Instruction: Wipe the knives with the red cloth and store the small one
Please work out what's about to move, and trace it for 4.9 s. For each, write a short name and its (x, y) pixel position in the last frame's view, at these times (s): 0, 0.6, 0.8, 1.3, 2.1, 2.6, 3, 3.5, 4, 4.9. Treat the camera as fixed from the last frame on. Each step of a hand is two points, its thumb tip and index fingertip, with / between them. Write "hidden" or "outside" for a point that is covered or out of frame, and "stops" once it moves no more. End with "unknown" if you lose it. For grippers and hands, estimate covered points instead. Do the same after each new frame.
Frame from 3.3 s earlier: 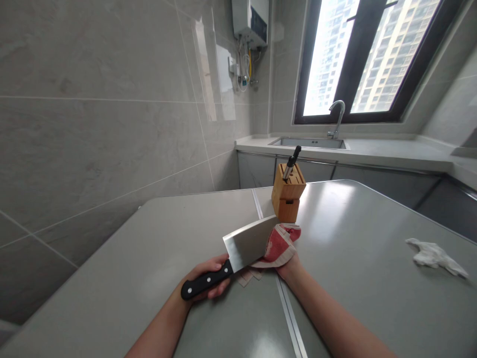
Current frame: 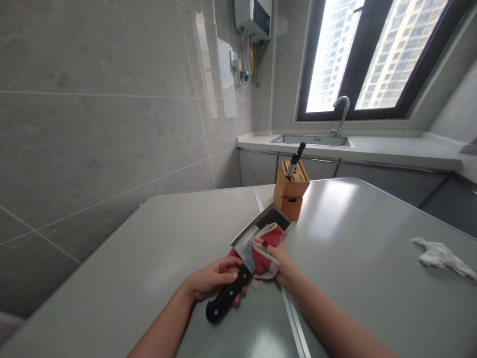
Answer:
cleaver with black handle: (249, 255) (249, 253) (248, 252) (248, 256) (247, 254) (247, 255) (247, 256) (243, 246) stops
red cloth with pale border: (265, 251) (271, 251) (269, 249) (272, 250) (271, 250) (271, 251) (272, 250) (273, 242) (263, 240) (262, 257)
left hand: (238, 275)/(245, 271) (234, 270)/(247, 266) (235, 270)/(247, 266) (234, 276)/(246, 274) (233, 273)/(244, 270) (233, 277)/(244, 274) (233, 274)/(244, 273) (233, 265)/(243, 260) (235, 269)/(246, 266) (234, 266)/(243, 270)
right hand: (257, 239)/(258, 240) (267, 231)/(268, 236) (261, 236)/(266, 238) (273, 228)/(270, 233) (264, 234)/(269, 238) (266, 231)/(267, 236) (272, 228)/(271, 232) (286, 222)/(282, 223) (267, 231)/(265, 220) (247, 258)/(236, 246)

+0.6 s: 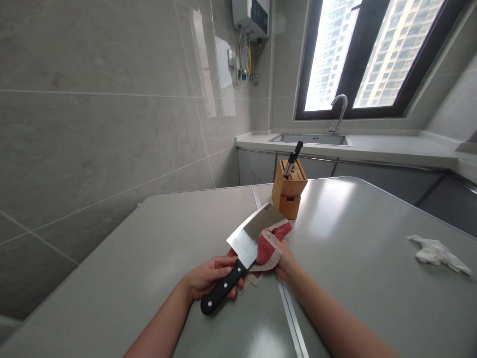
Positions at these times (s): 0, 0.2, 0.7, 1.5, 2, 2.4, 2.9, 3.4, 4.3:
red cloth with pale border: (269, 250) (267, 248) (270, 250) (269, 249) (269, 250) (270, 249) (271, 241) (261, 239) (259, 256)
right hand: (265, 231)/(266, 235) (259, 235)/(264, 237) (271, 227)/(268, 232) (262, 233)/(267, 238) (264, 230)/(265, 235) (270, 227)/(269, 231) (284, 221)/(280, 222) (265, 230)/(264, 219) (245, 257)/(234, 246)

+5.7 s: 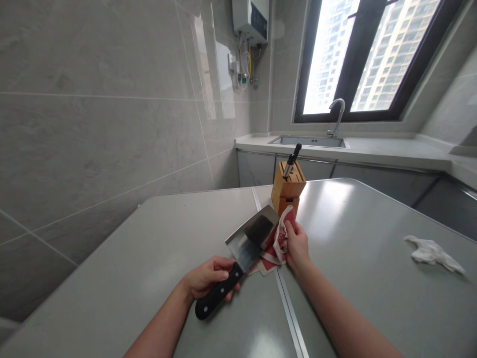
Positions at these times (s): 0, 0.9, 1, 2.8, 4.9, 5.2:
left hand: (229, 274)/(238, 274) (230, 277)/(241, 277) (229, 278)/(240, 278) (230, 265)/(243, 256) (234, 269)/(245, 265) (235, 272)/(245, 266)

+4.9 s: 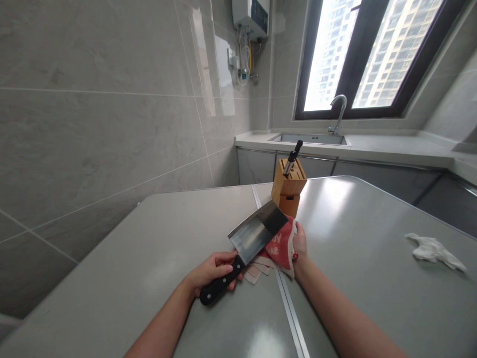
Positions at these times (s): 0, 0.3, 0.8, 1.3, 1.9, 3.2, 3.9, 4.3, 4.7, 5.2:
red cloth with pale border: (278, 248) (276, 249) (274, 249) (272, 247) (268, 244) (265, 240) stops
right hand: (293, 216)/(277, 216) (274, 221)/(274, 215) (273, 223)/(271, 219) (277, 221)/(271, 221) (274, 221)/(271, 220) (284, 220)/(268, 222) (283, 219)/(266, 222) (276, 221)/(268, 221) (276, 220)/(266, 220) (283, 224)/(278, 225)

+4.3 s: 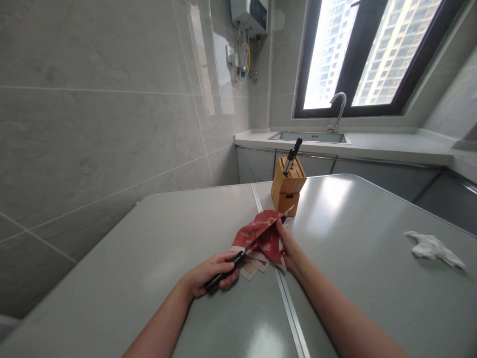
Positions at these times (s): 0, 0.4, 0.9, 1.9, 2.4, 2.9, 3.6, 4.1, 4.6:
cleaver with black handle: (253, 244) (250, 241) (249, 238) (250, 235) (253, 234) (246, 231) (252, 224) stops
red cloth with pale border: (264, 239) (264, 238) (264, 239) (262, 243) (262, 247) (255, 250) stops
right hand: (276, 220)/(267, 220) (275, 218)/(265, 219) (283, 223)/(277, 224) (261, 233)/(258, 227) (265, 226)/(263, 224) (253, 243)/(253, 236) (247, 240)/(248, 241) stops

